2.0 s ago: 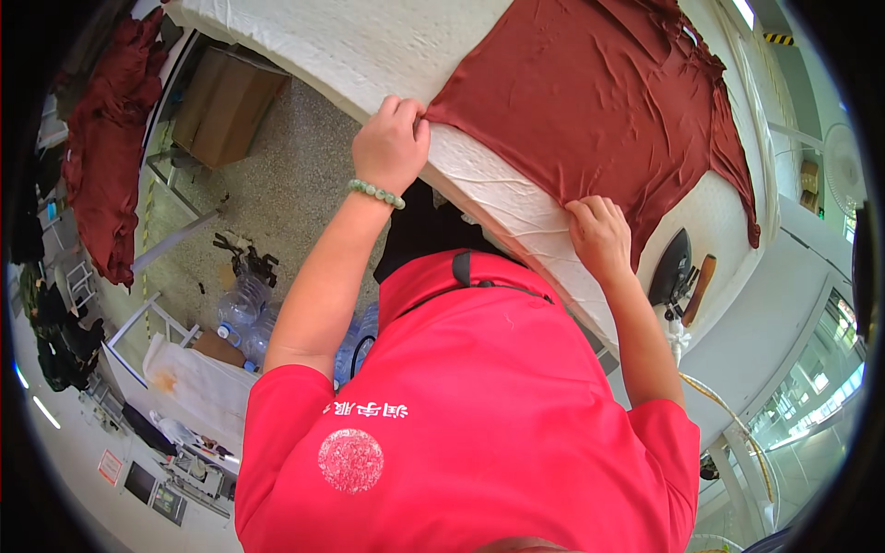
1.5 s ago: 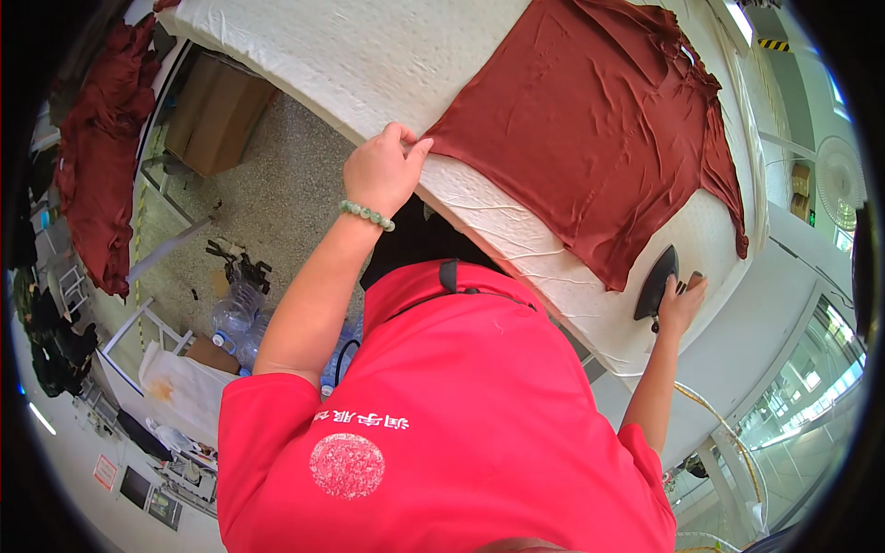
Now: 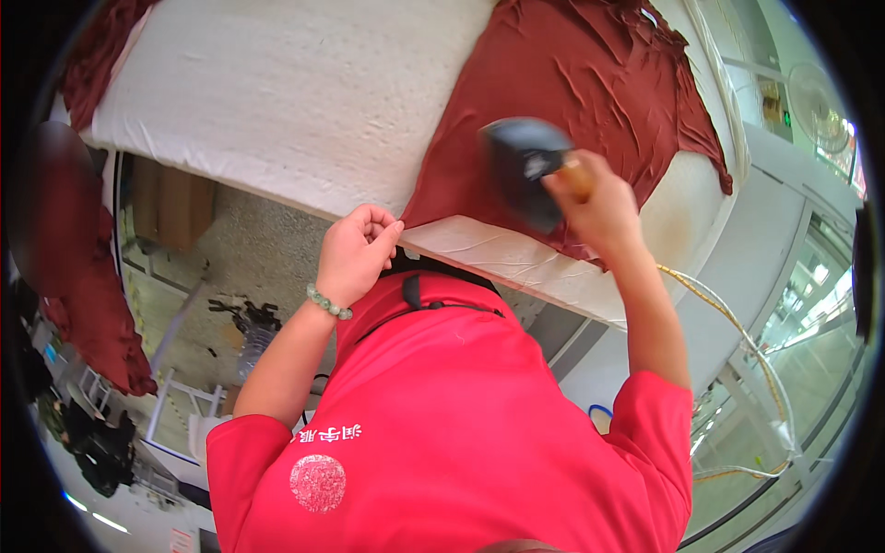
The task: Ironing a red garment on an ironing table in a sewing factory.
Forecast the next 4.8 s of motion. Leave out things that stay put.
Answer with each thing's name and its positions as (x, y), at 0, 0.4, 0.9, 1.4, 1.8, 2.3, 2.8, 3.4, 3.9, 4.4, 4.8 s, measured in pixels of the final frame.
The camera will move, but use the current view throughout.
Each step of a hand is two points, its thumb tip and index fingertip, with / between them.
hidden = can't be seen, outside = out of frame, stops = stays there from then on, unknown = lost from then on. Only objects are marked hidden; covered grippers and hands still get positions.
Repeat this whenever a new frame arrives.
dark red long-sleeved blouse: (567, 104) (573, 118) (560, 124) (603, 147) (572, 123) (617, 130) (550, 130) (548, 139) (562, 133) (569, 122) (575, 135)
black steam iron with wooden handle: (532, 171) (655, 247) (658, 253) (664, 260) stops
left hand: (398, 226)/(393, 231) (418, 186)/(402, 183) (390, 158)/(369, 161) (543, 198)/(531, 173) outside outside outside (404, 207)/(381, 201) (403, 200)/(383, 199) (427, 201)/(406, 209) (438, 206)/(422, 209)
right hand: (553, 179)/(573, 159) (662, 244)/(662, 257) (673, 246)/(688, 247) (527, 200)/(538, 181) (549, 202)/(555, 197) (621, 227)/(624, 221) (421, 231)/(422, 225) (546, 240)/(555, 223) (571, 245)/(573, 235) (579, 232)/(576, 222) (518, 220)/(522, 197)

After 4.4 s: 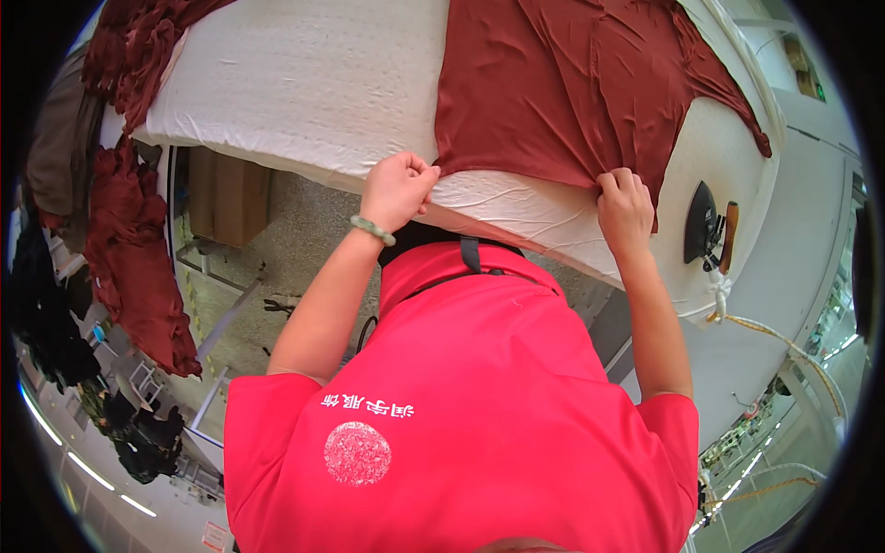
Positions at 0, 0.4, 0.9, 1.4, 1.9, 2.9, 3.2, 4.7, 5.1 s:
dark red long-sleeved blouse: (567, 76) (563, 81) (572, 49) (582, 38) (527, 52) (523, 40) (521, 54) (555, 77) (568, 95)
left hand: (439, 164)/(424, 175) (451, 169)/(438, 175) (452, 165)/(447, 169) outside outside outside outside (450, 165)/(462, 75) (439, 166)/(454, 71)
right hand: (606, 193)/(600, 182) (531, 176)/(531, 152) (471, 176)/(460, 186) (533, 193)/(519, 195) (465, 175)/(436, 181) (438, 182)/(425, 195) (443, 194)/(440, 210) (463, 130)/(457, 91) (558, 139)/(569, 105)

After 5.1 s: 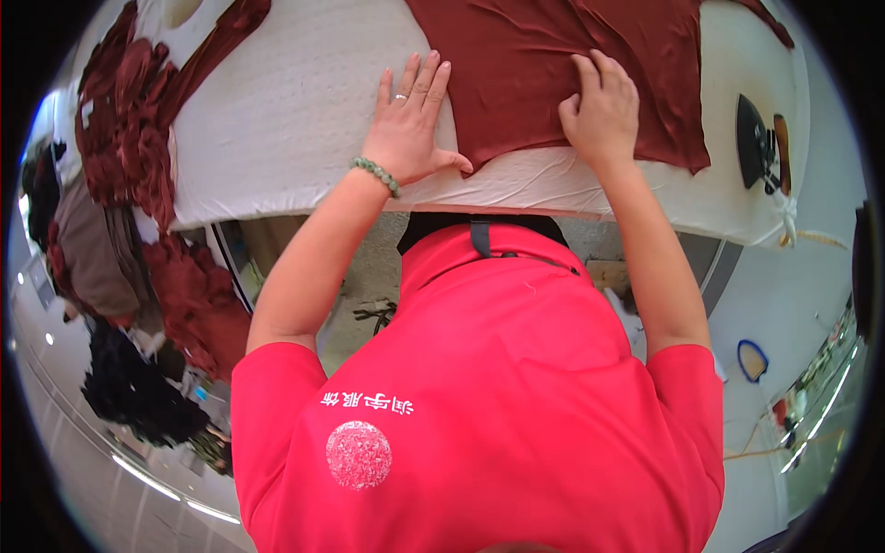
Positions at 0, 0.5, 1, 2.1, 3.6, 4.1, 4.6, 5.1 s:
dark red long-sleeved blouse: (567, 48) (563, 48) (550, 40) (550, 40) outside (488, 12) stops
black steam iron with wooden handle: (758, 144) (758, 144) (758, 144) (620, 155) (430, 65) (479, 183) (472, 151) (500, 160)
right hand: (577, 92)/(576, 54) (525, 126)/(511, 100) (607, 153)/(600, 130) (625, 193)/(651, 171) (422, 97)/(484, 77) (463, 218)/(525, 205) (461, 178)/(519, 171) (497, 190)/(552, 171)

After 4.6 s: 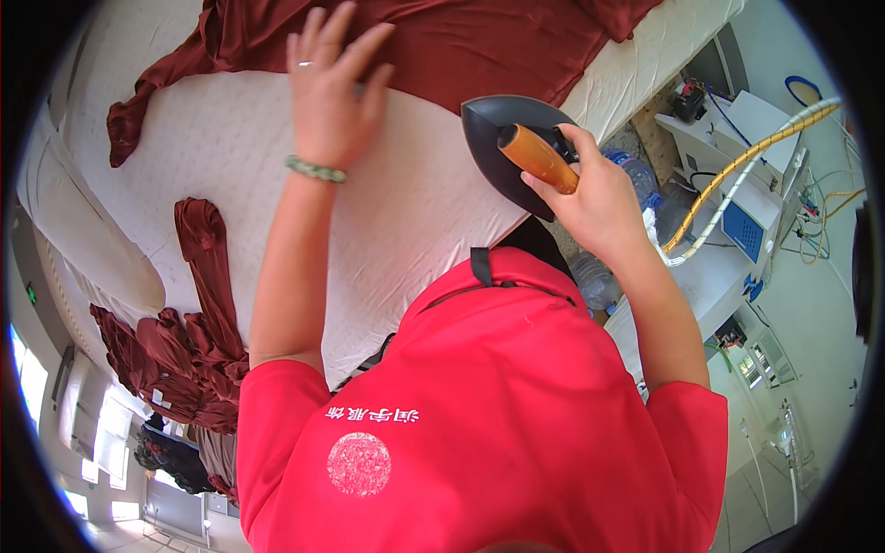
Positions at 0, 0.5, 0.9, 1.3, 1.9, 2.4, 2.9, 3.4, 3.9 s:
dark red long-sleeved blouse: (429, 35) (429, 35) (429, 35) outside outside (480, 17) outside outside outside
black steam iron with wooden handle: (523, 152) (553, 140) (526, 77) (451, 73) (464, 69) outside hidden hidden hidden
left hand: (388, 69)/(402, 30) (262, 136)/(251, 121) (509, 172)/(505, 160) (530, 153)/(531, 164) (549, 161)/(555, 168) (545, 166)/(529, 171) (487, 141)/(482, 161) (536, 206)/(525, 207) (490, 122)/(480, 142)
right hand: (533, 179)/(566, 129) (572, 166)/(592, 108) (558, 74)/(561, 13) (471, 72)/(450, 24) (493, 67)/(456, 23) outside outside outside unknown

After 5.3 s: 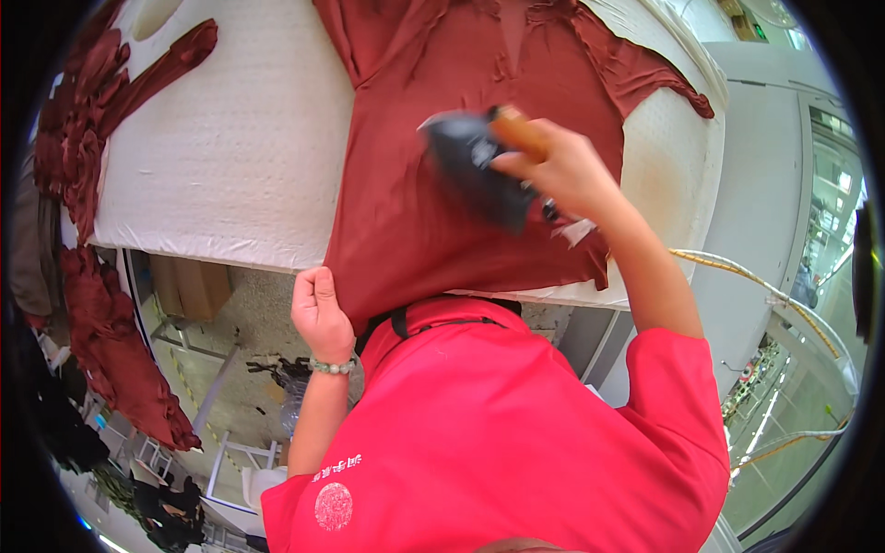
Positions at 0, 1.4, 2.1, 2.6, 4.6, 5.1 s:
dark red long-sleeved blouse: (477, 152) (470, 162) (476, 144) (467, 139) (441, 121) (465, 192)
black steam iron with wooden handle: (484, 163) (613, 138) (618, 165) (542, 62) (663, 181) (663, 181)
left hand: (324, 273)/(332, 279) (285, 241)/(289, 245) (438, 27)/(398, 6) (412, 15)/(388, 14) (303, 282)/(307, 267) (341, 329)/(345, 315)
right hand: (501, 161)/(514, 141) (618, 140)/(632, 132) (626, 162)/(634, 148) (546, 57)/(566, 60) (665, 145)/(653, 118) (629, 231)/(620, 214)

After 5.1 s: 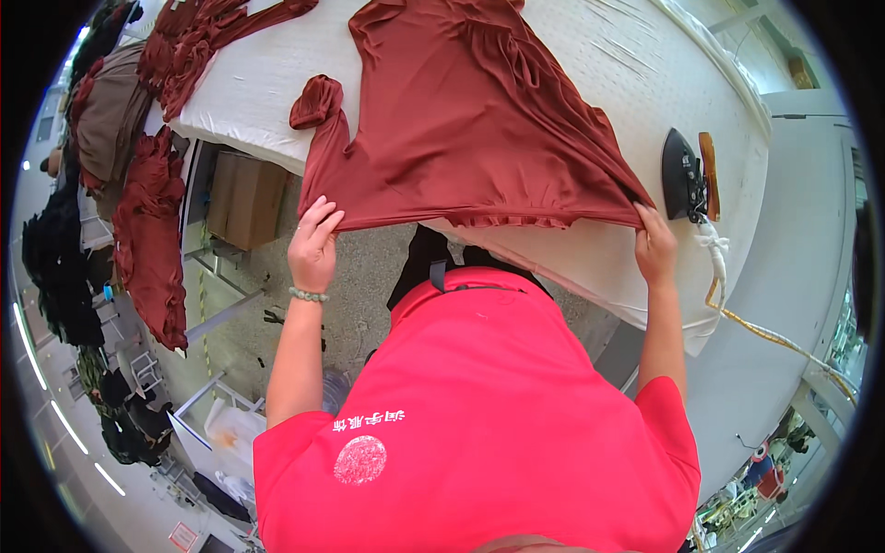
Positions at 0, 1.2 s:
dark red long-sleeved blouse: (470, 131) (214, 340)
left hand: (334, 228)/(340, 212) (213, 411)/(206, 408)
right hand: (646, 228)/(636, 206) (235, 175)/(218, 175)

